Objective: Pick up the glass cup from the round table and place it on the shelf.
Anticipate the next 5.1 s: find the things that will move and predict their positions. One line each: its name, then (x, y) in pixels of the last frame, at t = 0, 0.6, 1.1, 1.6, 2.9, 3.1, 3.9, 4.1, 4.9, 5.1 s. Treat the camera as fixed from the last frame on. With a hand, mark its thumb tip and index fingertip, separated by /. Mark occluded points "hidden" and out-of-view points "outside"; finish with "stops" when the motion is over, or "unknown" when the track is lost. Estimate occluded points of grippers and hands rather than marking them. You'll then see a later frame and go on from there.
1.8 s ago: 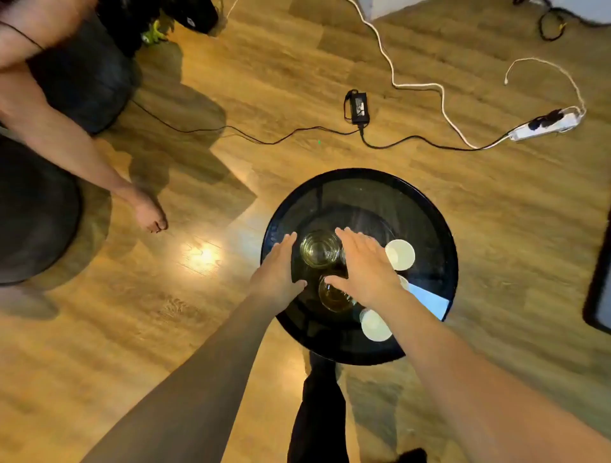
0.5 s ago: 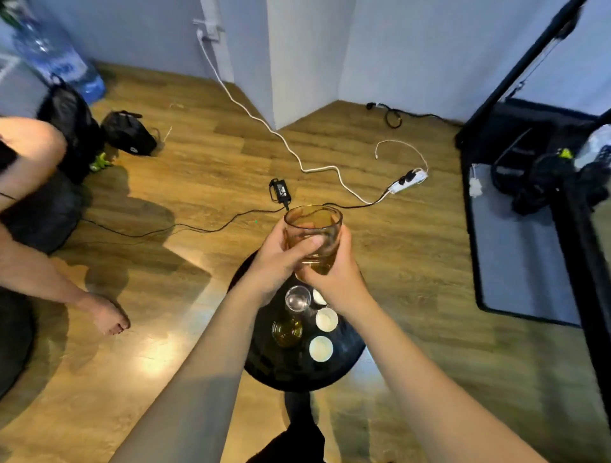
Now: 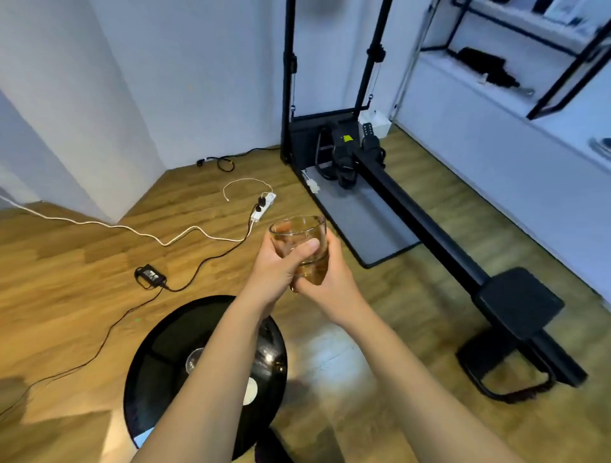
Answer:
smoky tinted glass cup: (301, 248) outside outside outside outside outside outside outside outside outside
left hand: (318, 247)/(298, 230) outside outside outside outside outside outside outside outside outside
right hand: (287, 279)/(316, 224) outside outside outside outside outside outside outside outside outside

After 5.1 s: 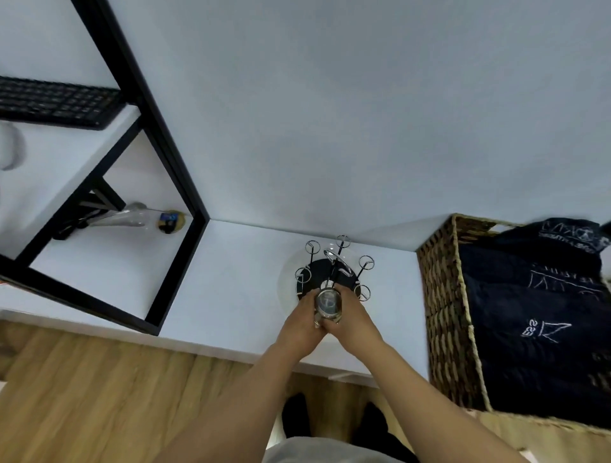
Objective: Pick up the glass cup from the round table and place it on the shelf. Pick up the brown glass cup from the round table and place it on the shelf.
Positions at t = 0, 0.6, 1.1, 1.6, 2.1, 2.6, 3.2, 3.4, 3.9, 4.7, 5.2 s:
left hand: (334, 323)/(324, 294) (327, 319)/(312, 286) (338, 223)/(327, 169) (531, 343)/(550, 285) outside unknown
right hand: (318, 321)/(330, 289) (318, 316)/(335, 282) (355, 233)/(378, 189) (561, 356)/outside outside unknown

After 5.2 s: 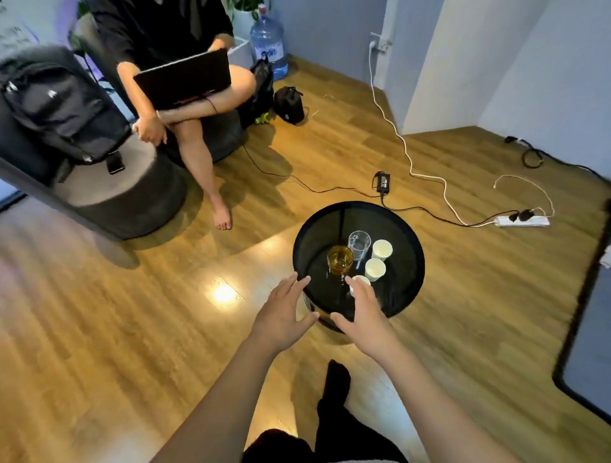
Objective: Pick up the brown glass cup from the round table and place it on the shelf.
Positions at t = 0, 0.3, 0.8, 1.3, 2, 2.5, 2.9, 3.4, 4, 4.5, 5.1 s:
brown glass cup: (340, 261) (340, 261) (340, 261) (340, 256) (379, 162) (432, 179) (586, 340) hidden hidden hidden hidden
left hand: (320, 307)/(310, 272) (324, 270)/(320, 239) (332, 272)/(333, 242) (337, 267)/(343, 243) (378, 167)/(387, 148) (436, 192)/(449, 165) (603, 370)/outside unknown
right hand: (331, 309)/(349, 273) (338, 275)/(357, 250) (340, 270)/(356, 251) (337, 265)/(353, 249) (352, 171)/(395, 162) (398, 194)/(474, 179) (508, 322)/outside unknown

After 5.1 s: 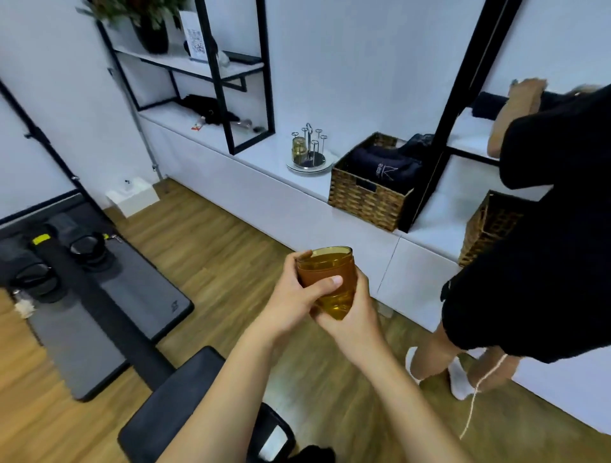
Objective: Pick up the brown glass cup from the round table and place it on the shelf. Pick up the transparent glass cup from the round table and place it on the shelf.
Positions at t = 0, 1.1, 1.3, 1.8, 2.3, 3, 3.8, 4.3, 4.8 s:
brown glass cup: (328, 281) (299, 115) (307, 112) (314, 111) (315, 128) (312, 141) (308, 137) stops
left hand: (342, 283)/(317, 254) (296, 120)/(288, 112) (302, 123)/(305, 106) (314, 124)/(313, 108) (310, 134)/(314, 124) (312, 143)/(312, 138) (307, 100)/(304, 88) (323, 99)/(325, 85) (344, 147)/(360, 137)
right hand: (309, 310)/(346, 259) (294, 130)/(310, 116) (302, 127)/(315, 113) (310, 122)/(321, 109) (310, 138)/(321, 128) (308, 151)/(318, 142) (310, 104)/(321, 97) (325, 98)/(341, 88) (345, 147)/(365, 146)

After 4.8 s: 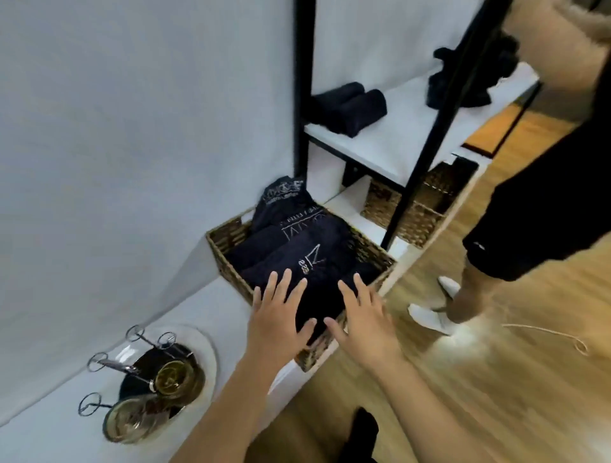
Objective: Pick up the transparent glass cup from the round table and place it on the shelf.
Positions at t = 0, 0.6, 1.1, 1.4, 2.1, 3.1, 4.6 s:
left hand: (314, 315)/(303, 276) outside outside outside outside unknown
right hand: (326, 315)/(342, 279) outside outside outside outside unknown

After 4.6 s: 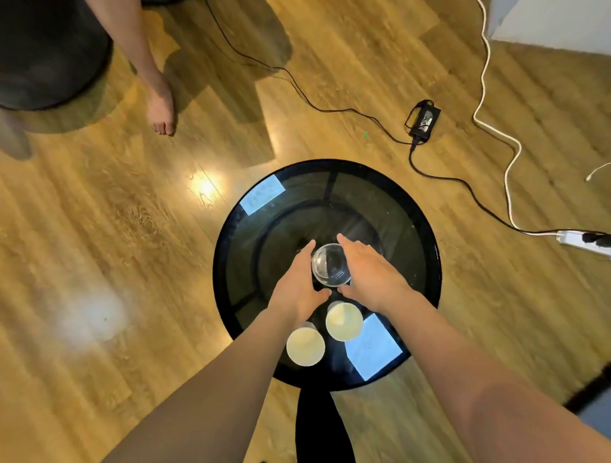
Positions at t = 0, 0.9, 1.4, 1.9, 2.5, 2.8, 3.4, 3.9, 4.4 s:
clear glass cup with cartoon eyes: (331, 264) (422, 280) hidden hidden hidden hidden hidden hidden hidden
left hand: (333, 290)/(313, 241) (466, 320)/(384, 210) unknown
right hand: (335, 292)/(337, 236) (373, 368)/(483, 188) unknown

